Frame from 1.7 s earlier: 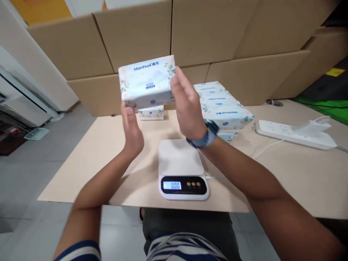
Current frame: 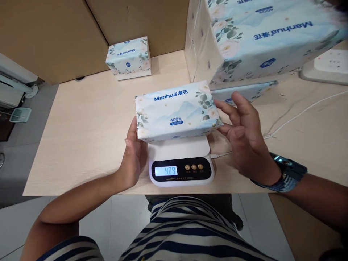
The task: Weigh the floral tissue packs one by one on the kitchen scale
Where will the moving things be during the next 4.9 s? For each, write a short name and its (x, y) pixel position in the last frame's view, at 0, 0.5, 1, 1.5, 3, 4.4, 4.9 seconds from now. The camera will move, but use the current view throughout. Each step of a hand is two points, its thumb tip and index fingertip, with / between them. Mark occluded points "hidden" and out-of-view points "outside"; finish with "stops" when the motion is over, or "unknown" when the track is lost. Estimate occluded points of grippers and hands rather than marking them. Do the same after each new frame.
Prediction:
floral Manhua tissue pack: (177, 112) (178, 113) (177, 115) (178, 115) (177, 114) (178, 119) (174, 125)
left hand: (126, 136)/(144, 108) (125, 136)/(149, 111) (123, 139)/(150, 112) (126, 138)/(152, 111) (124, 131)/(152, 108) (130, 135)/(151, 111) (127, 137)/(154, 111)
right hand: (232, 131)/(234, 92) (236, 134)/(234, 89) (233, 141)/(235, 98) (234, 144)/(231, 100) (227, 139)/(214, 102) (234, 143)/(219, 104) unknown

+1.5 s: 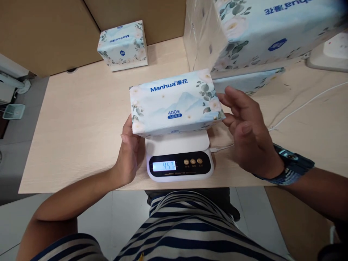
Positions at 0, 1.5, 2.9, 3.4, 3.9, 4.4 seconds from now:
left hand: (118, 132)/(147, 103) (116, 124)/(147, 99) (124, 129)/(147, 104) (119, 131)/(149, 103) (119, 132)/(150, 100) (125, 132)/(146, 100)
right hand: (235, 136)/(234, 88) (227, 131)/(215, 92) (235, 135)/(220, 93) unknown

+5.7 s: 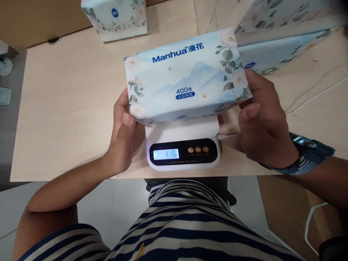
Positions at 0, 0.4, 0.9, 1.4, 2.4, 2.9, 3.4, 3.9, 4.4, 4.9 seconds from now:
floral Manhua tissue pack: (185, 76) (185, 76) (185, 76) (186, 76) (178, 84) (180, 89) hidden (254, 85) (265, 78) (265, 78)
floral Manhua tissue pack: (115, 17) (115, 17) (115, 17) (115, 17) (115, 17) (115, 17) (115, 17) (115, 17) (86, 5) outside
left hand: (128, 115)/(146, 78) (127, 112)/(149, 79) (130, 115)/(146, 78) (129, 113)/(150, 82) (120, 114)/(132, 91) unknown
right hand: (243, 126)/(238, 67) (242, 126)/(239, 68) (243, 124)/(226, 70) (242, 120)/(237, 65) (229, 115)/(227, 62) (226, 162)/(275, 57) unknown

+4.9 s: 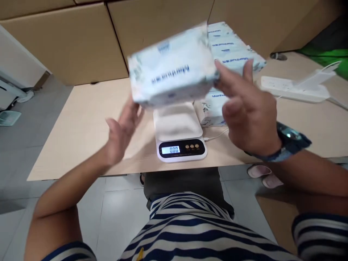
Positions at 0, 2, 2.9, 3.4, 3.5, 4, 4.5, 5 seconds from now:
floral Manhua tissue pack: (173, 67) (190, 110) (175, 121) (230, 82) (223, 88) (238, 81) (240, 79) (240, 83)

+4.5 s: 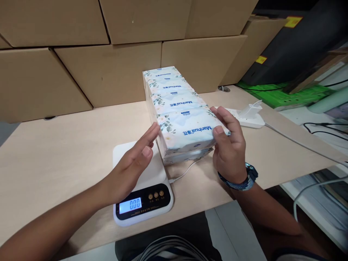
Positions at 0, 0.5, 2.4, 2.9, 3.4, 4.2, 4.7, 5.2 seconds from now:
floral Manhua tissue pack: (190, 129) (192, 132) (196, 132) (201, 135) (128, 174) (136, 161) (141, 157) (145, 155)
left hand: (148, 149)/(159, 126) (158, 153)/(167, 127) (159, 148)/(161, 135) (163, 177)/(174, 137) (88, 215)/(86, 180) (94, 184)/(104, 143) (133, 189)/(104, 145) (104, 192)/(98, 143)

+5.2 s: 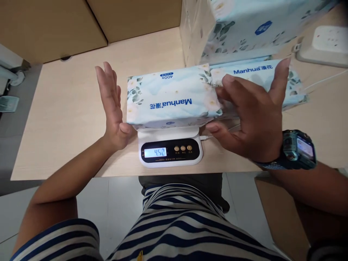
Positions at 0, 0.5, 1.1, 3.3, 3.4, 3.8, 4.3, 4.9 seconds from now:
floral Manhua tissue pack: (256, 81) (256, 81) (256, 81) (256, 81) (256, 81) (256, 81) (285, 66) (164, 104)
floral Manhua tissue pack: (172, 98) (160, 103) (107, 81) hidden hidden (106, 33) stops
left hand: (123, 132)/(108, 66) (131, 141)/(118, 75) (79, 70)/(85, 67) (73, 76)/(93, 79) (73, 74)/(94, 78) (67, 78)/(121, 68) unknown
right hand: (204, 126)/(212, 77) (192, 129)/(195, 84) (114, 84)/(118, 74) unknown

